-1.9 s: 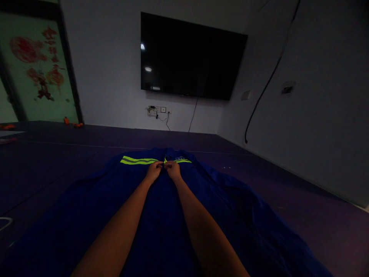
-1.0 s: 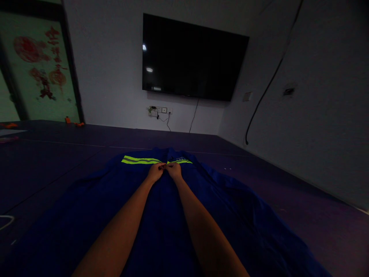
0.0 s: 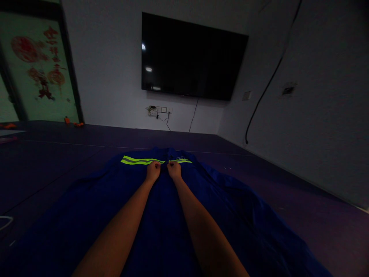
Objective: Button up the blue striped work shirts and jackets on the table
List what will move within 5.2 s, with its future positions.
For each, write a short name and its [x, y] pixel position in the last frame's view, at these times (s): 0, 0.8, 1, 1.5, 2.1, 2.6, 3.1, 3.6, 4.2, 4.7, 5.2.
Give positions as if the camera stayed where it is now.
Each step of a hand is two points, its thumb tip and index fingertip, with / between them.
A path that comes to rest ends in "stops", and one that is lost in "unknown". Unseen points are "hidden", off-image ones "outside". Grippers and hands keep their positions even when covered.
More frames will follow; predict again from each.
blue work jacket with yellow stripes: [164, 197] [163, 204] [162, 207] stops
left hand: [159, 165]/[161, 166] [160, 173]/[161, 177] [160, 179]/[161, 183] [158, 183]/[162, 184] [160, 181]/[161, 183] [161, 182]/[163, 184] stops
right hand: [168, 165]/[166, 166] [165, 175]/[164, 175] [164, 182]/[163, 181] [164, 185]/[163, 184] [164, 182]/[164, 185] [167, 182]/[165, 185] [165, 184]/[163, 184] [167, 185]/[162, 186] [162, 190]/[161, 184] [165, 187]/[162, 185] [165, 188]/[163, 184]

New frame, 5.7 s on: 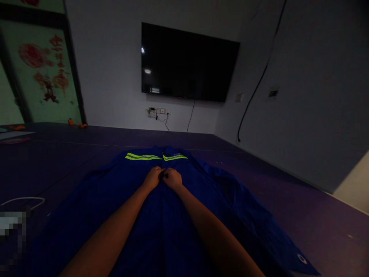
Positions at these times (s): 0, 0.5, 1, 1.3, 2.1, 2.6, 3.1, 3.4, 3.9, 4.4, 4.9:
blue work jacket with yellow stripes: [163, 194] [163, 194] [163, 194] [164, 193] [165, 204] stops
left hand: [160, 175]/[166, 173] [159, 175]/[163, 177] [160, 173]/[163, 176] [161, 172]/[163, 168] [165, 185]/[159, 197] [162, 194]/[161, 199] [163, 198]/[161, 201] [162, 197]/[160, 200] [163, 195]/[159, 199] [158, 201]/[161, 196] [161, 201]/[161, 196]
right hand: [164, 178]/[163, 176] [165, 178]/[164, 177] [166, 177]/[164, 176] [168, 172]/[167, 174] [170, 187]/[167, 189] [166, 198]/[163, 199] [166, 196]/[164, 198] [166, 196]/[165, 198] [165, 195]/[166, 197] [167, 198]/[163, 198] [166, 198]/[162, 197]

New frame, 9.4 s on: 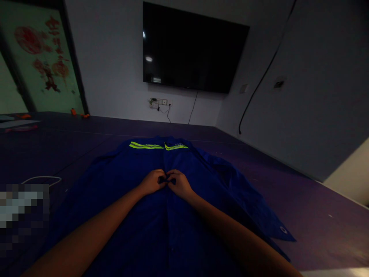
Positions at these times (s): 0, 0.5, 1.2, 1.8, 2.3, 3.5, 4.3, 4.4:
left hand: [165, 184]/[167, 182] [163, 183]/[167, 183] [163, 184]/[166, 186] [165, 180]/[166, 181] [166, 195]/[167, 197] [164, 207]/[165, 211] [165, 215]/[166, 216] [164, 214]/[169, 216]
right hand: [170, 183]/[166, 184] [170, 182]/[166, 184] [171, 182]/[166, 184] [171, 181]/[167, 183] [173, 180]/[169, 181] [169, 213]/[172, 212] [172, 212]/[173, 212] [173, 212]/[173, 212]

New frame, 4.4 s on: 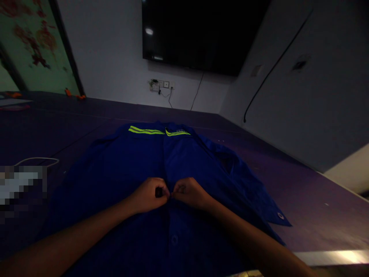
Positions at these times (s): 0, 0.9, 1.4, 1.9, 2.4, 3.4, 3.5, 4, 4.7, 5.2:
left hand: [165, 198]/[169, 200] [169, 198]/[171, 193] [167, 197]/[171, 192] [166, 194]/[169, 194] [167, 191]/[169, 194] stops
right hand: [173, 196]/[173, 196] [169, 207]/[171, 197] [176, 203]/[171, 196] [176, 201]/[170, 197] [177, 198]/[170, 198] [178, 200]/[175, 204] [178, 199]/[175, 204] [175, 198]/[172, 197] [173, 199]/[170, 197] [173, 201]/[169, 199]

